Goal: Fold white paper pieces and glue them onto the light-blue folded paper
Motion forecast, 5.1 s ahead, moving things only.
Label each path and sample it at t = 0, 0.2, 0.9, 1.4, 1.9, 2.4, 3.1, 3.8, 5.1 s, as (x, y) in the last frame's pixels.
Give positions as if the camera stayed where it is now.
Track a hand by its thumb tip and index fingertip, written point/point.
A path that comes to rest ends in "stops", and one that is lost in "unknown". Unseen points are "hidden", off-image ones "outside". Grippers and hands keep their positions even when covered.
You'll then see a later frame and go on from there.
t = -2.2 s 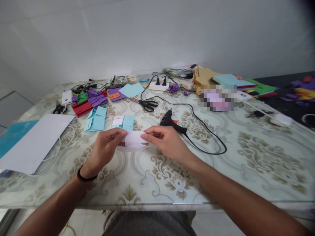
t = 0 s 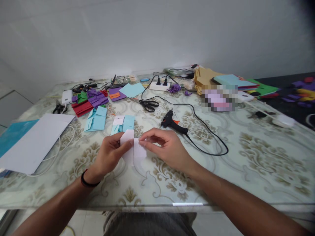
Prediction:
small folded white paper: (134, 146) (134, 146) (136, 149) (136, 153) (137, 158) (132, 149) (139, 149) (138, 146) (139, 153)
left hand: (134, 140)/(133, 145) (133, 140)/(133, 147) (138, 144)/(134, 148) (137, 142)/(131, 151) (137, 145)/(132, 151) (134, 138)/(129, 143) (139, 148)/(138, 144) (137, 144)/(134, 149) (141, 148)/(135, 158)
right hand: (139, 142)/(139, 142) (139, 142)/(140, 139) (141, 139)/(142, 148) (139, 142)/(145, 152) (140, 143)/(138, 148) (140, 155)/(135, 156) (140, 151)/(138, 140) (139, 143)/(145, 149) (137, 146)/(142, 148)

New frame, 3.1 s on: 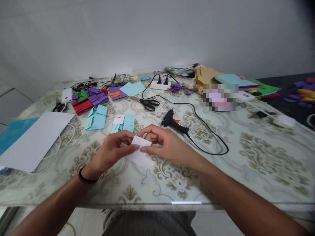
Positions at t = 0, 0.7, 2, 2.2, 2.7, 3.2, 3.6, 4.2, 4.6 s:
small folded white paper: (140, 147) (139, 145) (140, 152) (140, 150) (142, 155) (137, 154) (140, 147) (141, 139) (142, 134)
left hand: (140, 146)/(139, 143) (138, 143)/(134, 147) (141, 147)/(136, 157) (140, 145)/(138, 152) (139, 144)/(138, 149) (134, 142)/(135, 147) (136, 142)/(134, 146) (140, 138)/(135, 143) (141, 144)/(140, 146)
right hand: (141, 150)/(138, 139) (139, 142)/(146, 148) (138, 144)/(142, 146) (139, 142)/(141, 142) (138, 149)/(145, 148) (140, 154)/(147, 151) (144, 146)/(149, 146) (138, 148)/(138, 140) (138, 147)/(138, 145)

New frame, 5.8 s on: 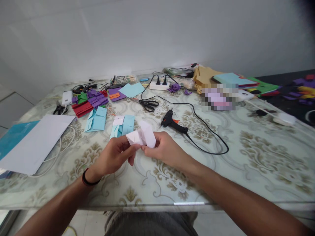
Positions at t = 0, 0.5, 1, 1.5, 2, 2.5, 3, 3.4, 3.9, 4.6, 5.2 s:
small folded white paper: (141, 136) (140, 143) (139, 148) (143, 149) (145, 154) (138, 146) (137, 145) (137, 145) (135, 144) (133, 145) (134, 140)
left hand: (139, 145)/(136, 153) (139, 146)/(138, 152) (136, 143)/(137, 151) (140, 146)/(139, 152) (139, 145)/(140, 150) (135, 142)/(134, 146) (140, 148)/(138, 152) (138, 148)/(136, 149) (137, 149)/(133, 151) (136, 149)/(130, 152) (135, 143)/(130, 147)
right hand: (140, 149)/(145, 150) (141, 137)/(148, 140) (137, 141)/(142, 146) (138, 143)/(142, 143) (137, 149)/(143, 148) (140, 144)/(145, 143) (138, 145)/(140, 147) (141, 146)/(142, 146) (141, 151)/(141, 151) (146, 148)/(148, 149) (148, 140)/(148, 140)

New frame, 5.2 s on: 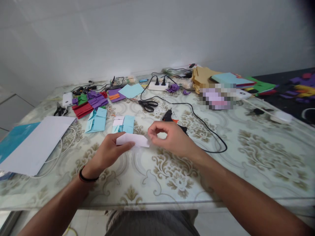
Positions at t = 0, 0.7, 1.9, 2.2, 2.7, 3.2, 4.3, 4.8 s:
small folded white paper: (134, 140) (139, 154) (140, 152) (141, 153) (140, 149) (139, 151) (138, 151) (148, 146)
left hand: (136, 142)/(130, 147) (140, 146)/(141, 154) (132, 139)/(132, 139) (131, 140)/(132, 141) (134, 140)/(135, 143) (134, 140)/(134, 145) (135, 142)/(135, 145) (136, 148)/(136, 149)
right hand: (148, 139)/(148, 140) (142, 147)/(142, 147) (141, 142)/(136, 141) (142, 142)/(137, 145) (138, 145)/(137, 135) (138, 142)/(139, 145) (141, 145)/(142, 146) (143, 148)/(142, 149)

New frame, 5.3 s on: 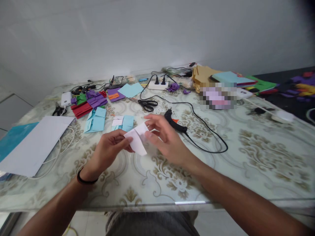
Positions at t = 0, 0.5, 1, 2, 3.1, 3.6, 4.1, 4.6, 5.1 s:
small folded white paper: (137, 137) (134, 139) (136, 142) (134, 150) (137, 150) (136, 151) (136, 150) (133, 150) (139, 155)
left hand: (134, 138)/(133, 142) (139, 146)/(139, 143) (136, 146)/(137, 141) (135, 144)/(136, 150) (136, 143)/(137, 151) (136, 145)/(136, 151) (137, 145)/(137, 147) (132, 147)/(132, 149) (139, 152)/(138, 153)
right hand: (144, 133)/(143, 123) (138, 143)/(144, 147) (142, 147)/(144, 148) (139, 144)/(136, 144) (137, 144)/(140, 147) (140, 145)/(143, 147) (141, 146)/(142, 147) (148, 144)/(149, 144) (142, 152)/(143, 153)

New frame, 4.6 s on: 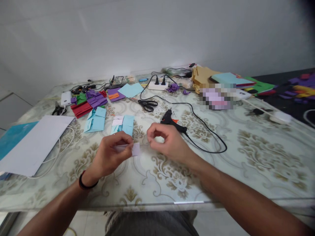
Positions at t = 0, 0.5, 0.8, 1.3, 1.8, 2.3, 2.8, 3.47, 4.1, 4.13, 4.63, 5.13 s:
small folded white paper: (134, 149) (139, 154) (141, 154) (148, 147) (147, 149) (141, 145) (138, 144) (138, 147) (134, 137) (135, 138) (137, 137) (136, 141)
black hot glue gun: (170, 120) (170, 120) (170, 120) (170, 120) (170, 120) (170, 120) (170, 120) (170, 120) (170, 120) (170, 120) (170, 123) (184, 123)
left hand: (133, 146)/(133, 149) (139, 152)/(138, 153) (136, 150)/(137, 152) (142, 152)/(142, 158) (139, 150)/(138, 157) (131, 143)/(131, 153) (137, 146)/(134, 155) (139, 147)/(135, 154) (132, 136)/(132, 133) (133, 138)/(132, 131) (136, 143)/(138, 129) (133, 145)/(137, 131)
right hand: (148, 143)/(149, 144) (142, 152)/(143, 152) (145, 149)/(144, 150) (142, 148)/(142, 149) (140, 152)/(142, 152) (141, 148)/(143, 148) (137, 147)/(145, 147) (144, 147)/(149, 148) (170, 118)/(172, 117) (172, 119)/(176, 117) (173, 131)/(173, 124) (167, 132)/(173, 131)

